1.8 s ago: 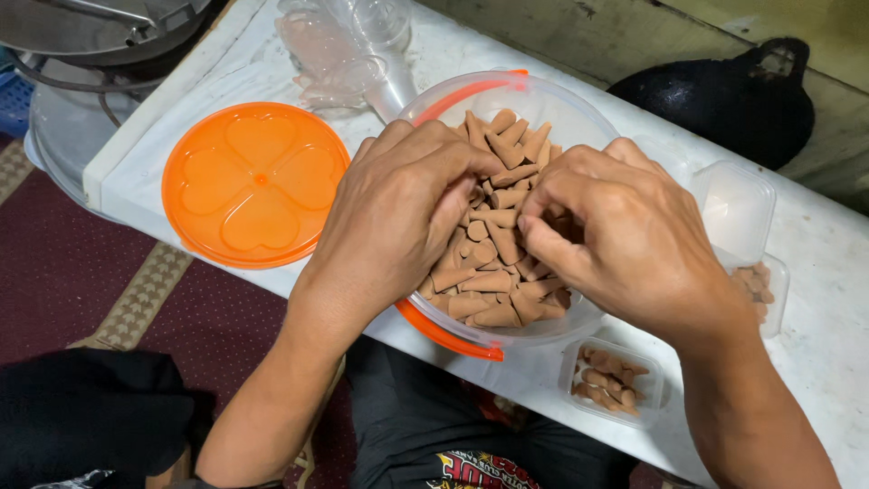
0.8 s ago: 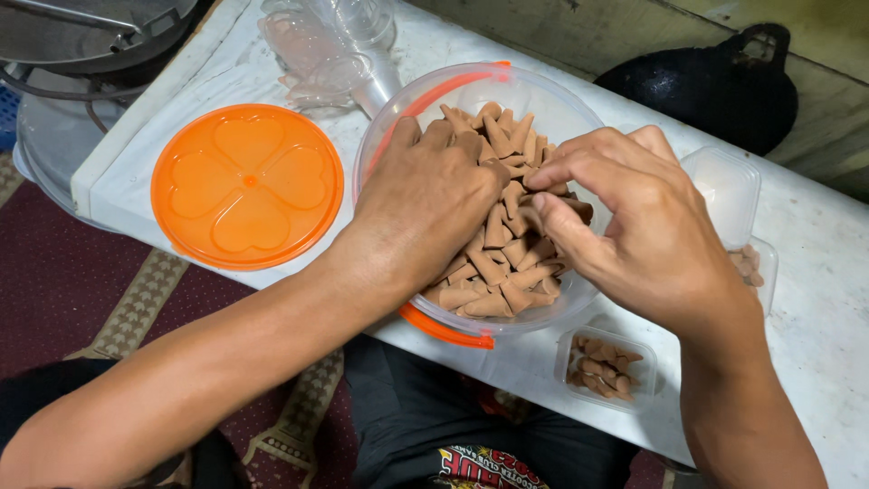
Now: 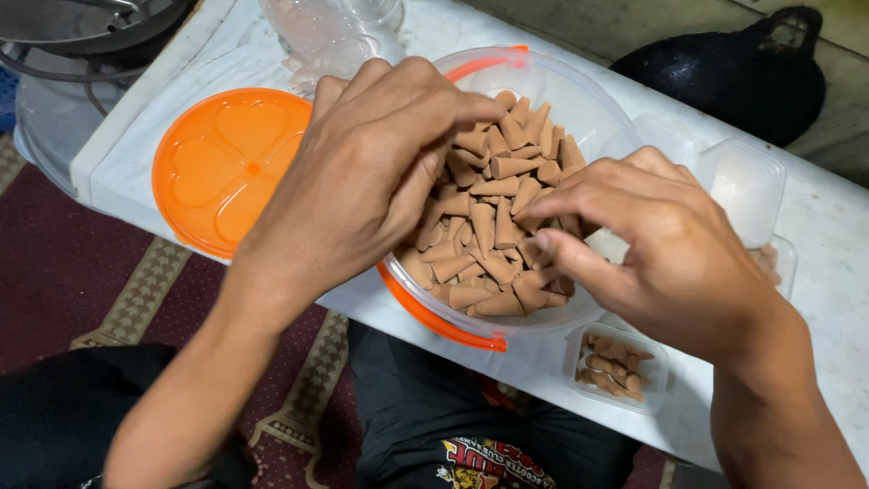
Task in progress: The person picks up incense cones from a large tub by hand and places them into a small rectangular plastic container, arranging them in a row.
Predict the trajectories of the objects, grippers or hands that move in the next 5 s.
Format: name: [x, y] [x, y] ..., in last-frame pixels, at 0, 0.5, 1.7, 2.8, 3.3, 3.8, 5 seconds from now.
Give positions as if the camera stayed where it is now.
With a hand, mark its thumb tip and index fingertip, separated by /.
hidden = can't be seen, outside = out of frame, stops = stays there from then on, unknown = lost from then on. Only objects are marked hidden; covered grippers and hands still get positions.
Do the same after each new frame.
brown incense cone: hidden hidden hidden [570, 202] [711, 297] [721, 396] [638, 381]
left hand: [431, 140]/[495, 115] [346, 126]/[366, 54] [376, 139]/[385, 72] [391, 135]/[425, 87] [647, 283]/[665, 257] [757, 401]/[783, 408] [614, 358]/[608, 350]
right hand: [541, 239]/[528, 214] [455, 238]/[441, 228] [483, 262]/[475, 248] [586, 207]/[572, 185] [726, 294]/[730, 275] [739, 410]/[748, 392] [647, 396]/[665, 380]

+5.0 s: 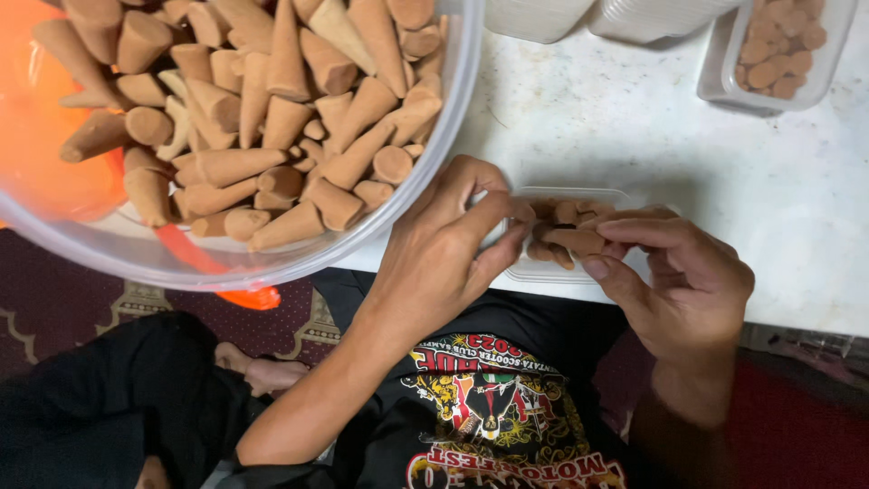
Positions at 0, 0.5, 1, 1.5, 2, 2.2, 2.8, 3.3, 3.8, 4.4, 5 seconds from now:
brown incense cone: [576, 240] [586, 242] [567, 243] [557, 234] [548, 226] [548, 224] [546, 219] hidden hidden hidden hidden
left hand: [522, 225]/[515, 216] [515, 224]/[496, 233] [512, 226]/[501, 237] [516, 230]/[498, 236] [524, 227]/[500, 238] [529, 229]/[504, 235] [535, 227]/[514, 227] [527, 228]/[506, 230] [515, 236]/[508, 228] [518, 242]/[515, 218] [538, 271]/[532, 234]
right hand: [588, 257]/[608, 233] [596, 255]/[615, 238] [575, 229]/[580, 217] [540, 228]/[540, 224] [560, 220]/[561, 225] [563, 226]/[558, 223] [559, 232]/[544, 214] [561, 233]/[547, 218] [557, 230]/[543, 215] [568, 226]/[552, 215] [592, 217]/[578, 212]

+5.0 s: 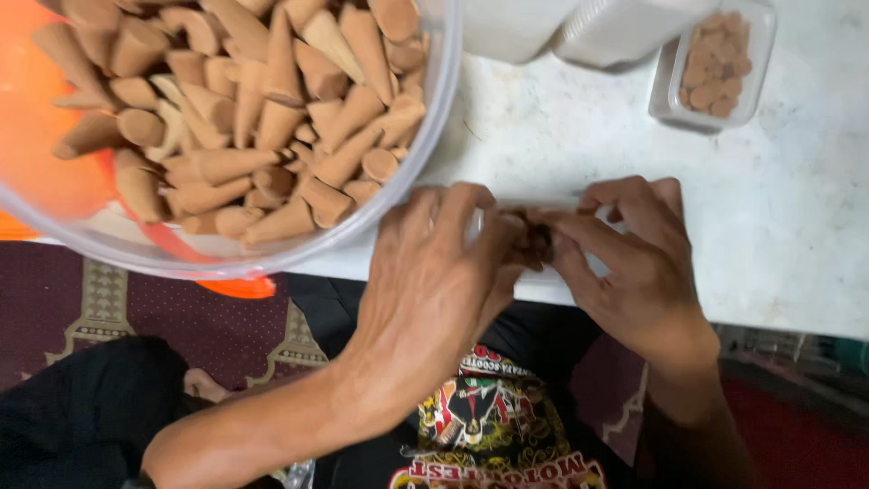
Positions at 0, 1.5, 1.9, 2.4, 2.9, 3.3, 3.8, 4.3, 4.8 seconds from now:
left hand: [511, 271]/[505, 236] outside outside outside outside outside outside [167, 93]/outside [534, 314]/[606, 275]
right hand: [559, 222]/[546, 217] outside outside outside outside outside [158, 13]/[143, 11] [369, 104]/[306, 66] [596, 293]/[592, 258]

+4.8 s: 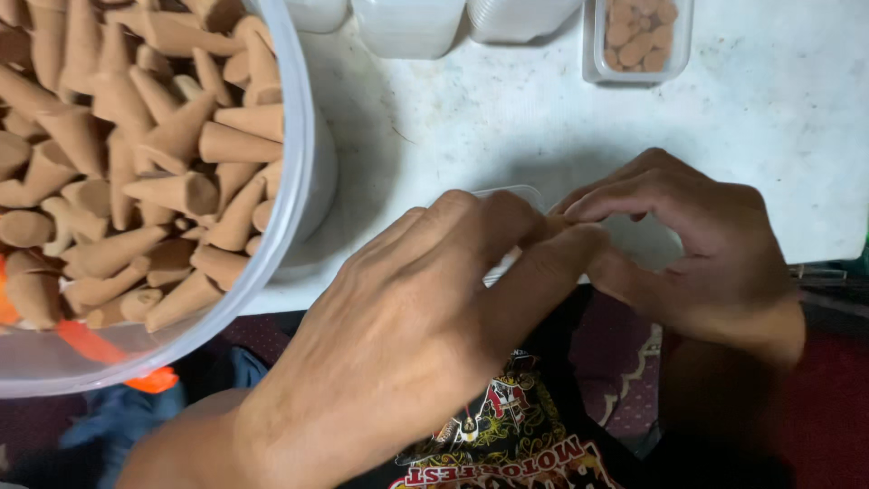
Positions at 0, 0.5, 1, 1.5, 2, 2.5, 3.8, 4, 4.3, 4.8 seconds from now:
brown incense cone: [555, 223] [475, 253] [476, 255] [474, 254] [474, 252] [477, 252] [495, 257] [495, 257] hidden hidden
left hand: [522, 284]/[587, 228] [427, 215]/[453, 177] [446, 221]/[459, 193] [446, 220]/[459, 197] [447, 219]/[460, 193] [448, 217]/[457, 191] [454, 248]/[464, 216] [458, 247]/[467, 220] [460, 404]/[495, 329] outside
right hand: [580, 252]/[571, 217] [489, 261]/[483, 249] [478, 261]/[479, 254] [476, 262]/[478, 250] [498, 253]/[493, 244] [497, 267]/[485, 253] [537, 246]/[533, 243] [522, 250]/[523, 253] [514, 258]/[493, 235] [205, 46]/[132, 12]

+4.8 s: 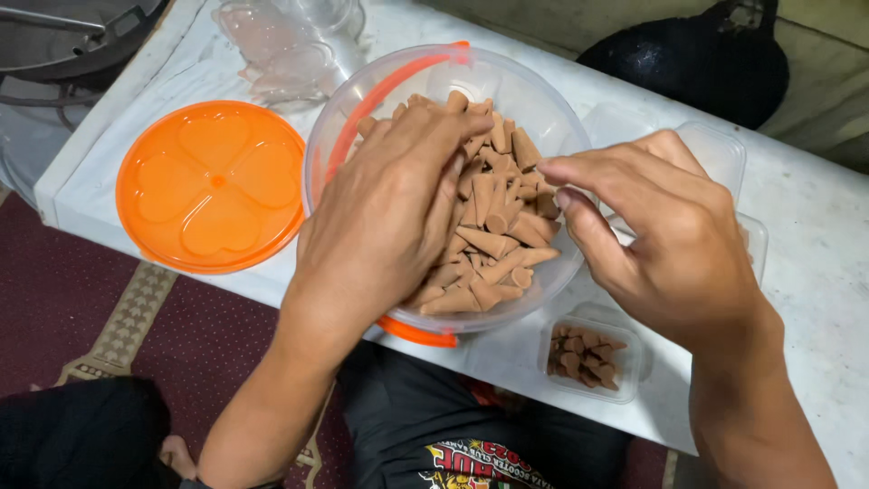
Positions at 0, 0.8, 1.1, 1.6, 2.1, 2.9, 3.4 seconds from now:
left hand: [454, 158]/[487, 124] [398, 158]/[447, 88] [398, 157]/[440, 77] [288, 102]/[305, 57] [270, 107]/[281, 55] [368, 89]/[345, 18] [790, 370]/[821, 319]
right hand: [564, 192]/[547, 172] [500, 162]/[453, 159] [512, 137]/[481, 136] [486, 236]/[473, 191] [438, 224]/[422, 203] [428, 172]/[459, 190] [756, 393]/[786, 386]

